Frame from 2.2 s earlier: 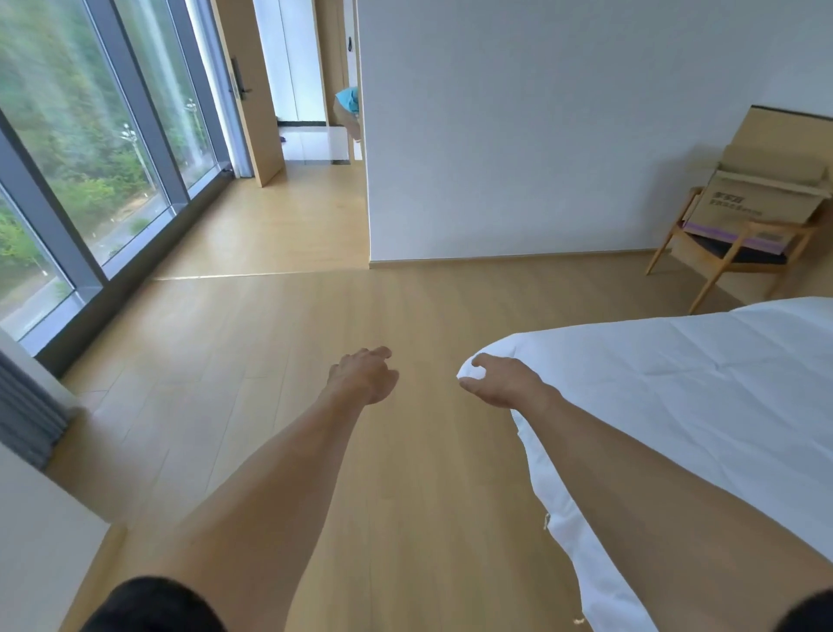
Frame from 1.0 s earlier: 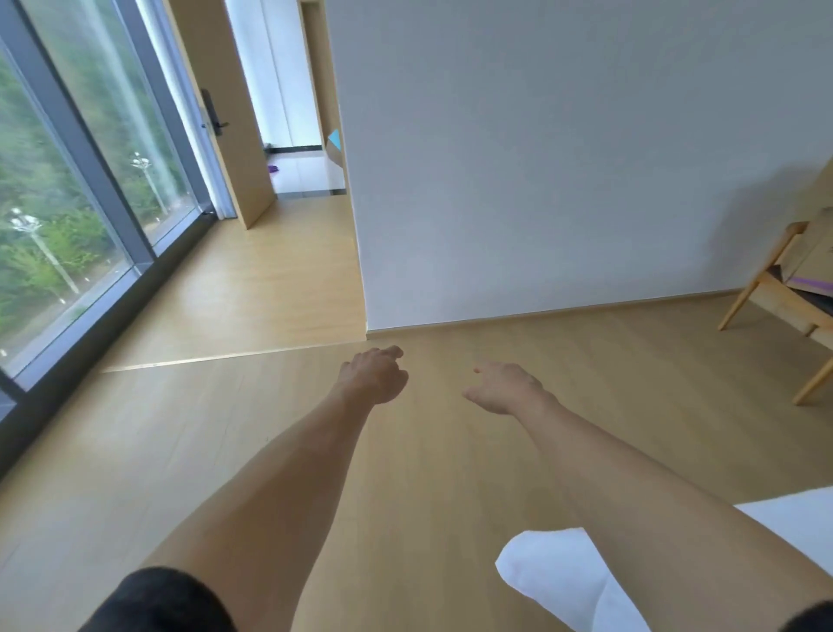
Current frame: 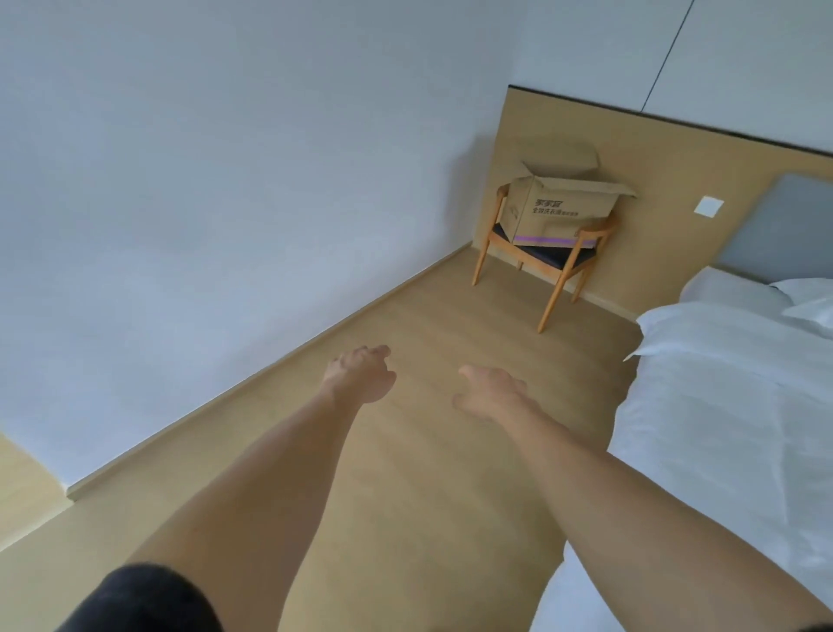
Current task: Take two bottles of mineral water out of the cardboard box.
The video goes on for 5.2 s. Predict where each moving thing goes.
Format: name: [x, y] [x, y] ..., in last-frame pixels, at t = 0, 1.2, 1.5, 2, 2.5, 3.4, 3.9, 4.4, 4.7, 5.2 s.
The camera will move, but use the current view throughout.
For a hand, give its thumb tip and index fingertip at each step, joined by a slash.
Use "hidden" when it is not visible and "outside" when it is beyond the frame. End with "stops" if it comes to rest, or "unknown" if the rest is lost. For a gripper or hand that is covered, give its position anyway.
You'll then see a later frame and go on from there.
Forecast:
clear water bottle with white cap and red label: hidden hidden hidden hidden hidden [541, 200] [541, 200] [542, 204] [550, 204] [555, 208]
left hand: [387, 368]/[387, 345] [558, 228]/[558, 224] [574, 197]/[573, 196] [580, 177]/[579, 178] [577, 159]/[574, 159] [564, 170]/[559, 170] [550, 189]/[545, 192] [541, 197]/[538, 200] [548, 200]/[545, 200] [557, 204]/[554, 207]
right hand: [453, 395]/[462, 377] [584, 239]/[594, 239] [596, 205]/[608, 204] [599, 182]/[607, 183] [604, 163]/[607, 161] [587, 171]/[588, 174] [576, 191]/[575, 194] [586, 202]/[582, 206] [583, 202]/[581, 200] [574, 205]/[570, 207]

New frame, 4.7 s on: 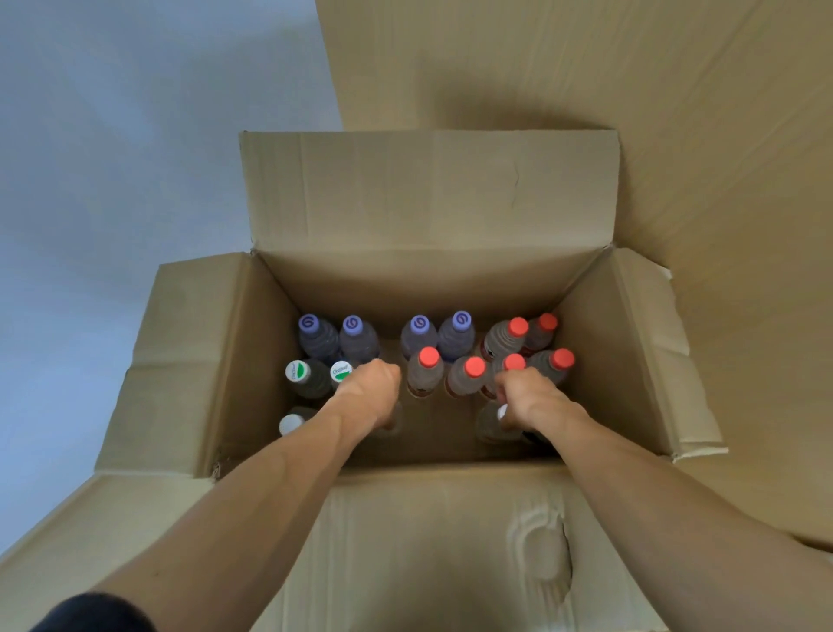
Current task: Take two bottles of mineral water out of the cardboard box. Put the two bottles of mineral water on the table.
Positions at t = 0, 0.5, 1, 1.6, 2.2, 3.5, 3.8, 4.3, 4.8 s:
clear water bottle with white cap and red label: [387, 418] [415, 415] [417, 419] [411, 393] [407, 311] outside outside hidden hidden
clear water bottle with white cap and red label: [495, 420] [477, 422] [473, 426] [486, 388] [491, 335] outside outside hidden hidden
left hand: [381, 408]/[381, 389] [416, 413]/[419, 393] [401, 438]/[425, 399] [406, 396]/[425, 369] [417, 248]/[417, 266] outside/[96, 566] outside unknown
right hand: [508, 414]/[503, 404] [474, 425]/[468, 406] [483, 452]/[457, 412] [491, 377]/[490, 356] [519, 234]/[485, 269] [87, 601]/[101, 556] outside unknown

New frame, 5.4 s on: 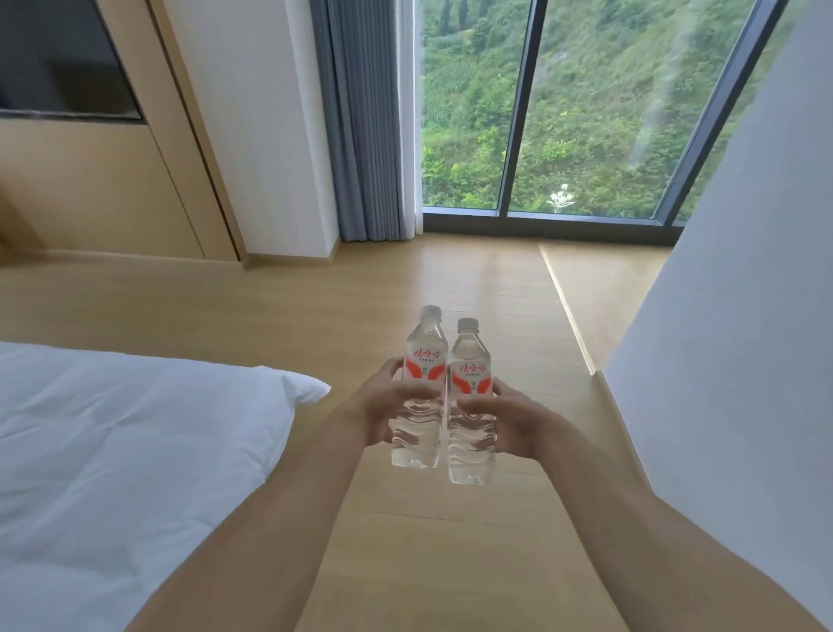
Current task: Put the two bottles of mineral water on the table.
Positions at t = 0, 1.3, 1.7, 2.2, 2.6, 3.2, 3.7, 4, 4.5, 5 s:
clear water bottle with white cap and red label: [422, 390] [308, 213] [287, 186] [231, 183] [163, 170] [88, 162] [39, 153] [5, 154] outside outside
clear water bottle with white cap and red label: [470, 403] [338, 214] [311, 183] [252, 177] [185, 163] [110, 159] [61, 148] [27, 146] outside outside
left hand: [442, 398]/[428, 370] [320, 207]/[309, 208] [297, 182]/[282, 182] [241, 178]/[225, 180] [172, 165]/[158, 168] [97, 157]/[83, 160] [48, 146]/[32, 151] [14, 146]/outside outside outside
right hand: [454, 413]/[453, 386] [330, 215]/[331, 215] [306, 183]/[305, 184] [249, 177]/[246, 179] [181, 162]/[179, 166] [106, 159]/[102, 161] [57, 145]/[52, 153] [22, 143]/[18, 150] outside outside

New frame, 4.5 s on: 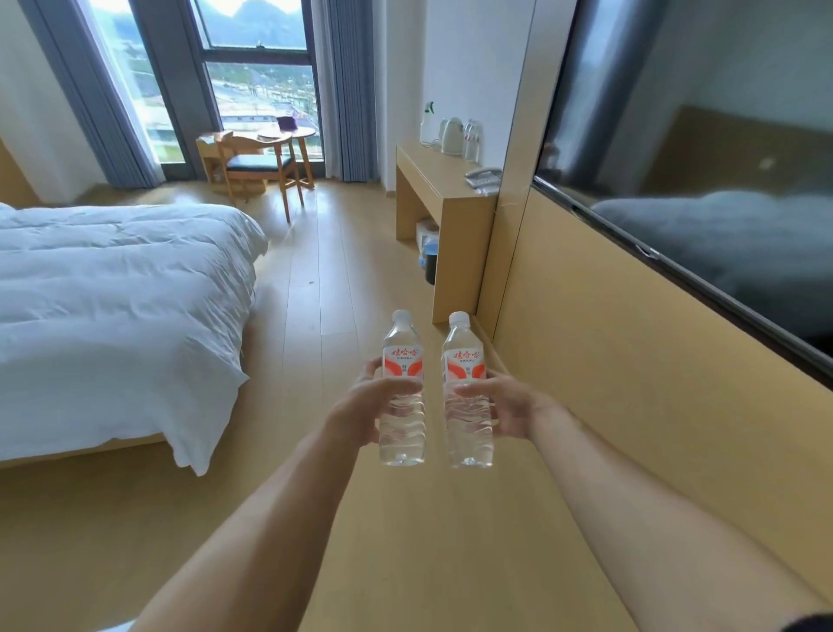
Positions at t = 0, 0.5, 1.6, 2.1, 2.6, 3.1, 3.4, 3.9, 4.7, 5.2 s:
clear water bottle with white cap and red label: [402, 390] [377, 298] [355, 197] [351, 180] [345, 159] [359, 149] [369, 136] [403, 133] [453, 137] [464, 142]
clear water bottle with white cap and red label: [466, 392] [417, 293] [374, 189] [365, 173] [359, 153] [370, 142] [377, 131] [410, 131] [455, 136] [465, 143]
left hand: [425, 394]/[403, 364] [393, 286]/[377, 276] [360, 186]/[352, 180] [355, 169]/[347, 165] [352, 147]/[342, 144] [362, 134]/[360, 139] [371, 121]/[371, 127] [406, 119]/[407, 128] [450, 132]/[457, 130] [459, 138]/[466, 135]
right hand: [451, 395]/[452, 381] [408, 290]/[408, 288] [365, 185]/[372, 188] [357, 168]/[362, 171] [353, 149]/[355, 152] [363, 138]/[368, 142] [371, 128]/[377, 132] [405, 127]/[413, 131] [451, 137]/[461, 136] [459, 146]/[471, 145]

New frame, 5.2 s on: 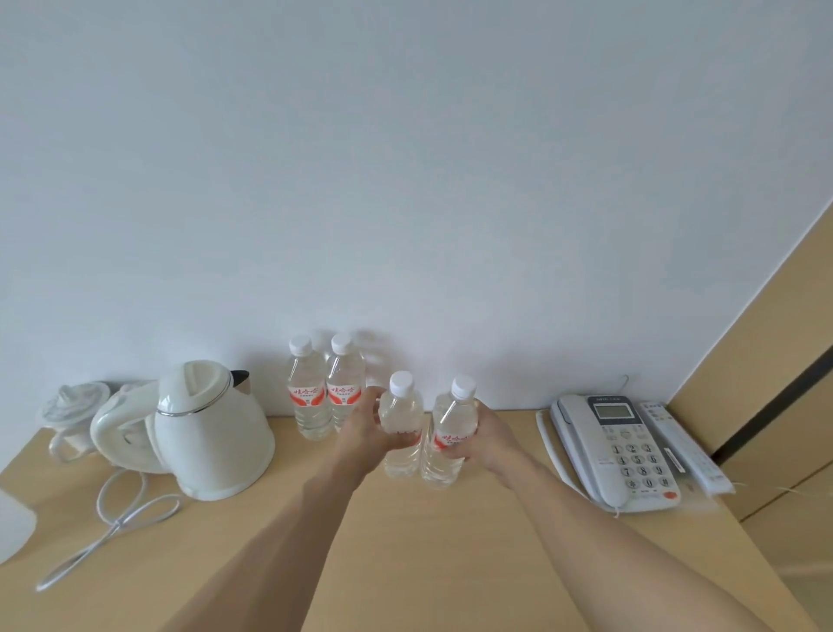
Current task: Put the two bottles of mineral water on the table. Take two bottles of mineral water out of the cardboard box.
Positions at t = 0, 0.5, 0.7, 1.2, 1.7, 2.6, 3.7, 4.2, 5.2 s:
clear water bottle with white cap and red label: [402, 425] [397, 420] [396, 419] [395, 412] [386, 388] [384, 387] [384, 387] [384, 387] hidden
clear water bottle with white cap and red label: [450, 431] [436, 421] [437, 421] [438, 424] [439, 421] [420, 382] [421, 384] [421, 384] hidden
left hand: [421, 442]/[396, 402] [411, 434]/[391, 397] [401, 416]/[386, 364] [400, 376]/[391, 348] [393, 354]/[388, 328] [379, 344]/[373, 335] [402, 315]/[390, 311] [603, 362]/[593, 349] outside
right hand: [441, 456]/[450, 416] [432, 447]/[437, 406] [429, 440]/[439, 397] [435, 430]/[444, 389] [436, 430]/[447, 391] [424, 384]/[430, 353] [459, 349]/[470, 342] [653, 413]/[666, 406] outside

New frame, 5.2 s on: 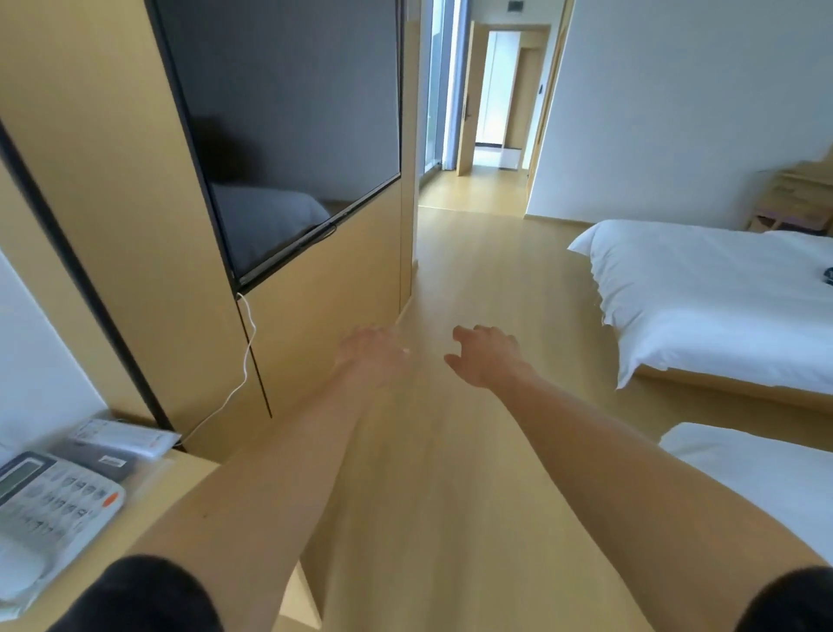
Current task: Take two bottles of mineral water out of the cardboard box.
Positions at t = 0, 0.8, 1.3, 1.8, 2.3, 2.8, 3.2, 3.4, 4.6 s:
left hand: [403, 346]/[393, 330] [477, 280]/[478, 276] [522, 256]/[519, 254] [553, 221]/[548, 220] [552, 210]/[549, 210] [549, 193]/[547, 194] [554, 181]/[550, 181] [559, 171]/[556, 172] [568, 155]/[568, 155]
right hand: [447, 353]/[456, 337] [523, 295]/[532, 290] [555, 268]/[565, 269] [581, 233]/[588, 234] [577, 220]/[583, 220] [570, 199]/[575, 200] [572, 190]/[576, 190] [576, 179]/[579, 179] [582, 161]/[586, 163]

